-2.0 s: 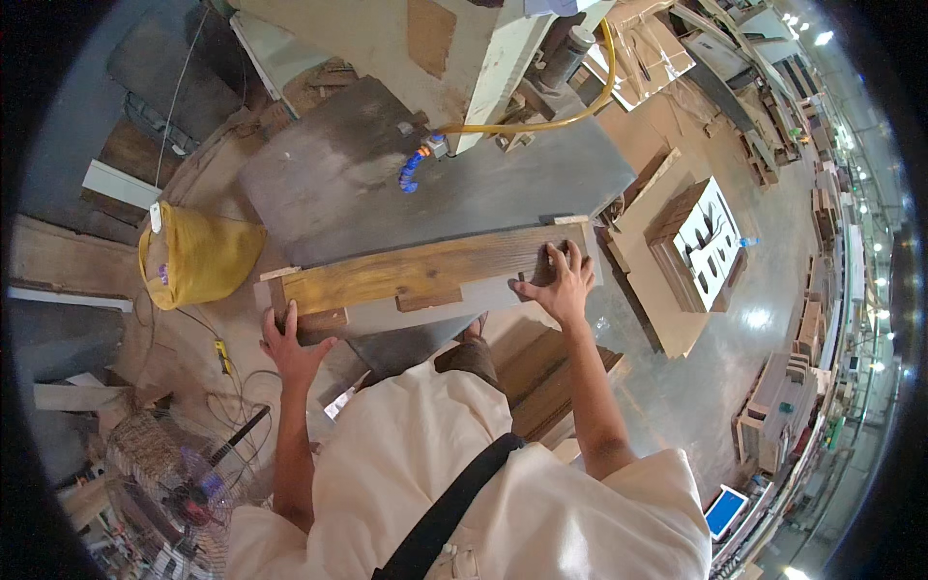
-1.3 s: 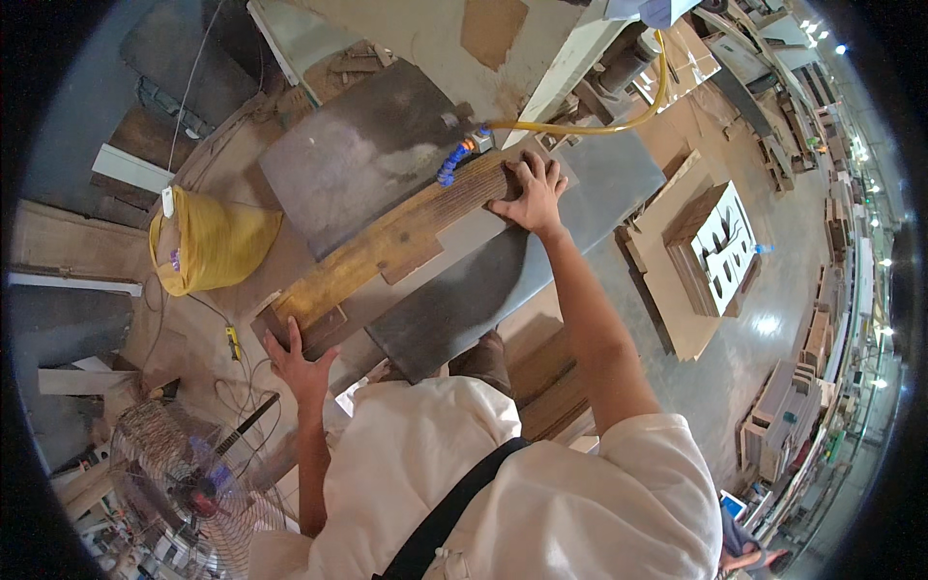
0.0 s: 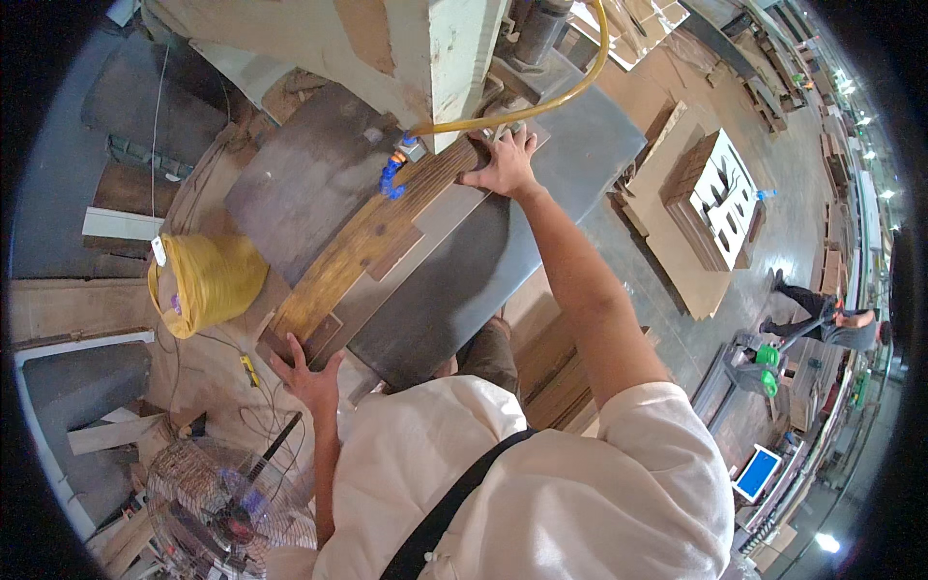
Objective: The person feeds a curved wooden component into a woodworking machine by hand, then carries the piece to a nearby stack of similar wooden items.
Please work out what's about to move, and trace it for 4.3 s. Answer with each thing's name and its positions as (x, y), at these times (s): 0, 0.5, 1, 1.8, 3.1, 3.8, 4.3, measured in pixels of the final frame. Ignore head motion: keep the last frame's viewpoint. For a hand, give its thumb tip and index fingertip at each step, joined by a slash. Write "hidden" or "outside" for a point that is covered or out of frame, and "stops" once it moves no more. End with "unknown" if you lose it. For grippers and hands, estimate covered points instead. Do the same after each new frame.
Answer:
long wooden template jig with curved board: (394, 239) (395, 230) (395, 218) (400, 207) (417, 196) (418, 193) (421, 189)
left hand: (340, 355)/(285, 333) (340, 351)/(287, 328) (343, 346)/(289, 322) (347, 338)/(292, 314) (357, 321)/(301, 297) (359, 317)/(304, 292) (365, 307)/(310, 283)
right hand: (465, 182)/(481, 138) (463, 179)/(484, 136) (465, 175)/(482, 120) (467, 170)/(483, 116) (488, 155)/(492, 111) (493, 145)/(501, 101) (499, 145)/(506, 104)

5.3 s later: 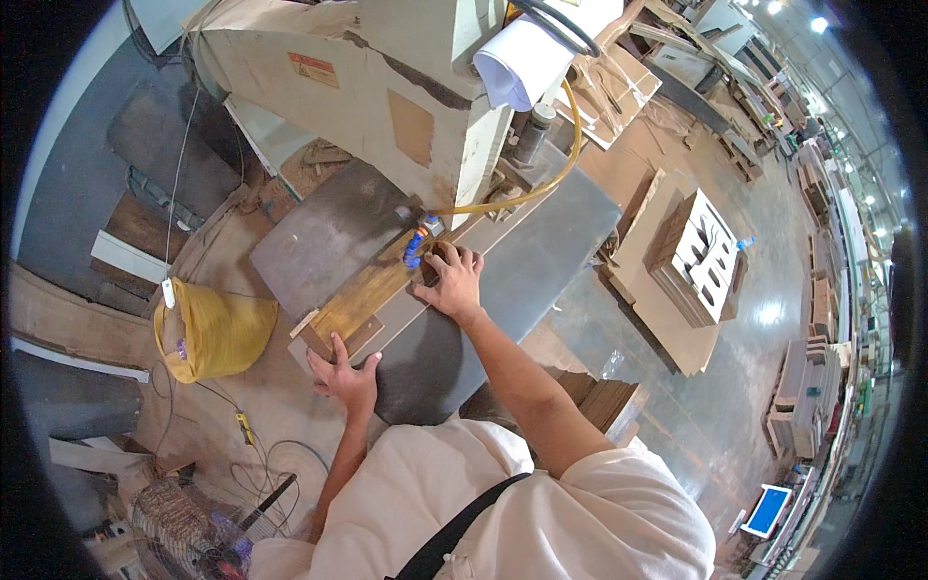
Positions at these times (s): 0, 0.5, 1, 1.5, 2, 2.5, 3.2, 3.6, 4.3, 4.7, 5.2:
long wooden template jig with curved board: (432, 257) (437, 250) (444, 244) (450, 241) (452, 237) (457, 232) (464, 231) (467, 233) (468, 235) (472, 231) (475, 237)
left hand: (377, 357)/(333, 335) (380, 354)/(336, 330) (384, 349)/(340, 325) (390, 346)/(346, 321) (393, 341)/(351, 317) unknown
right hand: (417, 288)/(428, 258) (420, 286)/(432, 253) (423, 282)/(437, 251) (429, 277)/(443, 245) (434, 272)/(448, 243) (439, 269)/(453, 237) (443, 264)/(459, 233) (447, 262)/(462, 231) (453, 258)/(468, 230) (457, 254)/(473, 233) (459, 252)/(475, 232)

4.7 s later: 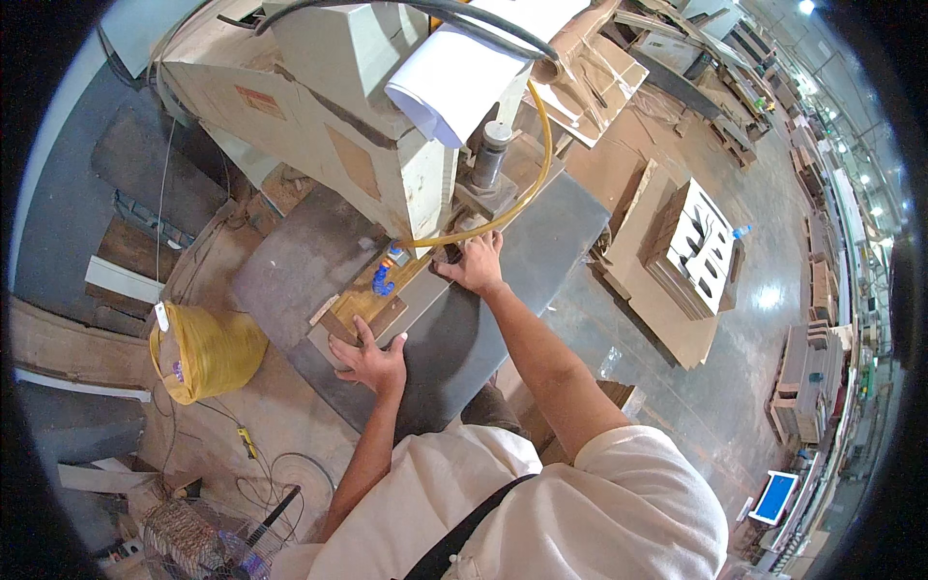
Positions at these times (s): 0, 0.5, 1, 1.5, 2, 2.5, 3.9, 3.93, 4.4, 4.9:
long wooden template jig with curved board: (452, 244) (456, 250) (458, 245) (461, 240) (466, 240) (465, 242) (473, 236) (472, 236) (471, 234) (473, 224)
left hand: (402, 337)/(355, 316) (403, 336)/(358, 313) (405, 332)/(358, 309) (407, 330)/(362, 307) (412, 326)/(367, 302) (416, 323)/(373, 301) (432, 311)/(389, 289) (433, 310)/(389, 288) (435, 305)/(392, 282) (439, 299)/(398, 276)
right hand: (438, 269)/(453, 245) (440, 266)/(456, 244) (444, 264)/(452, 227) (444, 258)/(456, 222) (450, 256)/(460, 220) (457, 253)/(466, 221) (478, 242)/(489, 221) (478, 242)/(490, 221) (474, 239)/(492, 219) (475, 232)/(489, 197)

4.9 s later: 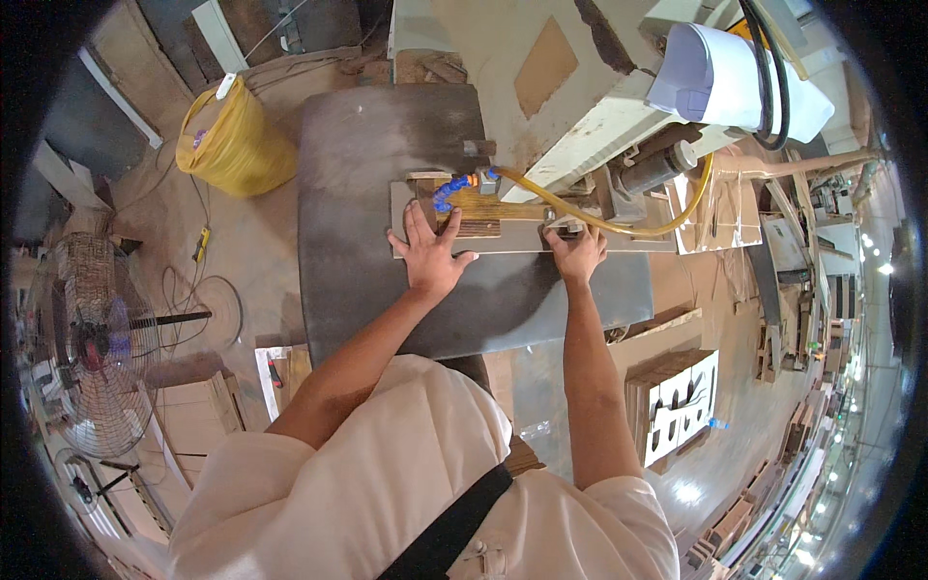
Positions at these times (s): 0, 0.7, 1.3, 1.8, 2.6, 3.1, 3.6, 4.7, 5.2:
long wooden template jig with curved board: (551, 225) (551, 226) (556, 238) (556, 245) (556, 256) (550, 299) (518, 296) (515, 283) (511, 266)
thin wooden offcut strip: hidden hidden hidden hidden hidden (607, 240) (607, 240) (606, 396) (530, 410)
left hand: (472, 257)/(458, 210) (474, 257)/(464, 214) (475, 257)/(468, 214) (475, 257)/(469, 215) (471, 262)/(468, 219) (457, 282)/(460, 236) (411, 309)/(389, 262) (402, 302)/(377, 255) (394, 308)/(362, 271)
right hand: (545, 233)/(578, 217) (549, 239)/(573, 227) (551, 249)/(574, 237) (551, 256)/(572, 248) (547, 266)/(570, 260) (532, 310)/(560, 305) (566, 280)/(589, 258) (577, 428)/(568, 429) (522, 420)/(516, 425)

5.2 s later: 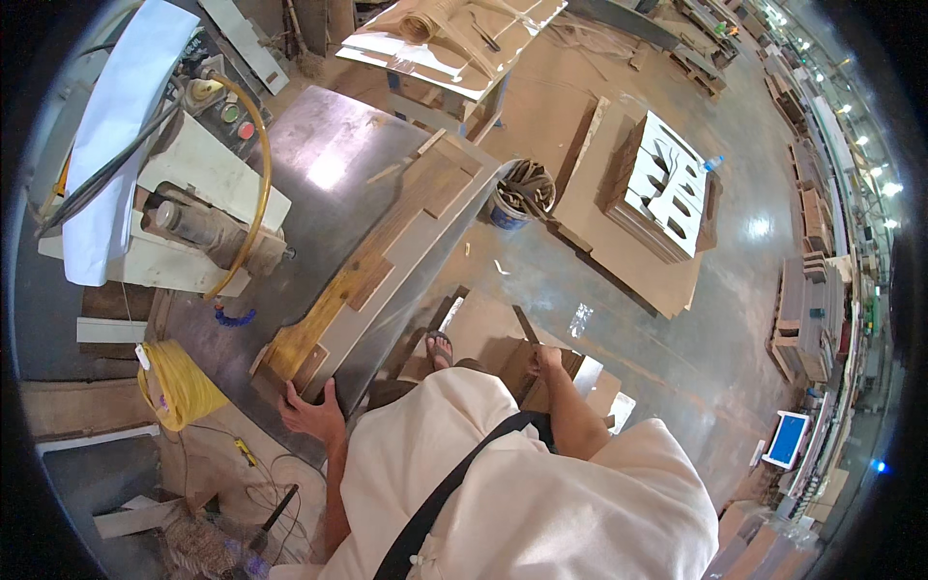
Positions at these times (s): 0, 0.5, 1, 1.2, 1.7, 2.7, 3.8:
long wooden template jig with curved board: (370, 268) (373, 265) (371, 272) (371, 271) (352, 313) (331, 354) (386, 336)
thin wooden offcut strip: (529, 331) (537, 213) hidden hidden hidden hidden hidden
left hand: (328, 381)/(285, 382) (331, 376)/(289, 376) (334, 376)/(291, 373) (337, 375)/(292, 370) (317, 404)/(268, 395) (363, 456)/(322, 473) (462, 431)/(417, 448)
right hand: (532, 343)/(532, 351) (579, 201)/(579, 213) (506, 188)/(518, 171) (470, 189)/(474, 161) (433, 241)/(440, 206) (344, 261)/(322, 220) (353, 220)/(322, 199)

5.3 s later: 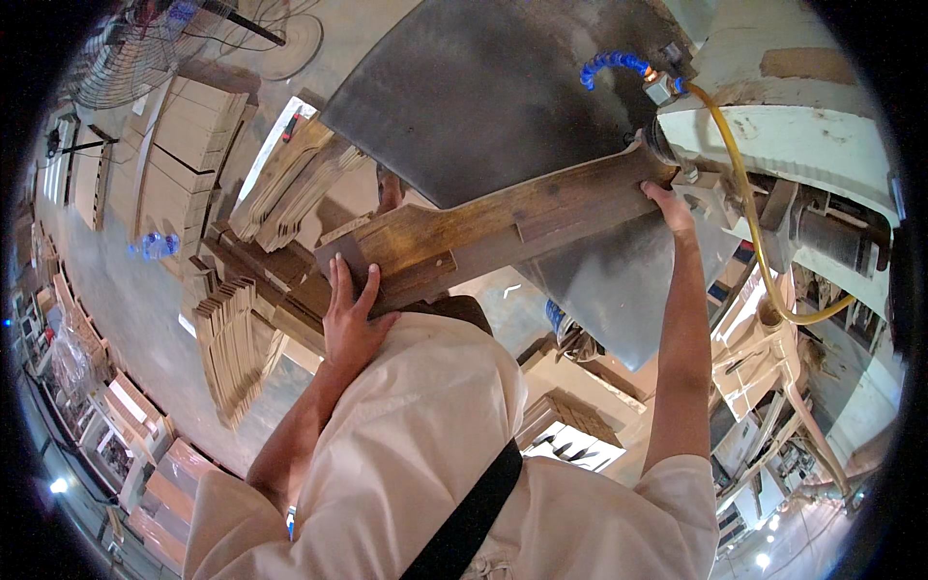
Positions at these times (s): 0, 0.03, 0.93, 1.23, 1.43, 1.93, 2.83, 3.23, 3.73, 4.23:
long wooden template jig with curved board: (500, 225) (500, 224) (563, 157) (586, 141) (607, 167) (613, 227) (589, 232) (580, 239) (531, 206) (520, 171)
left hand: (393, 318)/(376, 266) (393, 317)/(377, 265) (416, 183)/(420, 126) (468, 125)/(475, 70) (513, 112)/(530, 59) (555, 121)/(582, 84) (553, 119)/(584, 87) (553, 121)/(574, 90) (453, 116)/(467, 72) (461, 128)/(484, 92)
right hand: (644, 183)/(650, 191) (644, 183)/(650, 190) (677, 191)/(694, 187) (680, 228)/(704, 228) (670, 267)/(703, 278) (613, 337)/(636, 361) (555, 346)/(571, 380) (544, 349)/(559, 383) (554, 324)/(582, 341) (555, 314)/(573, 322)

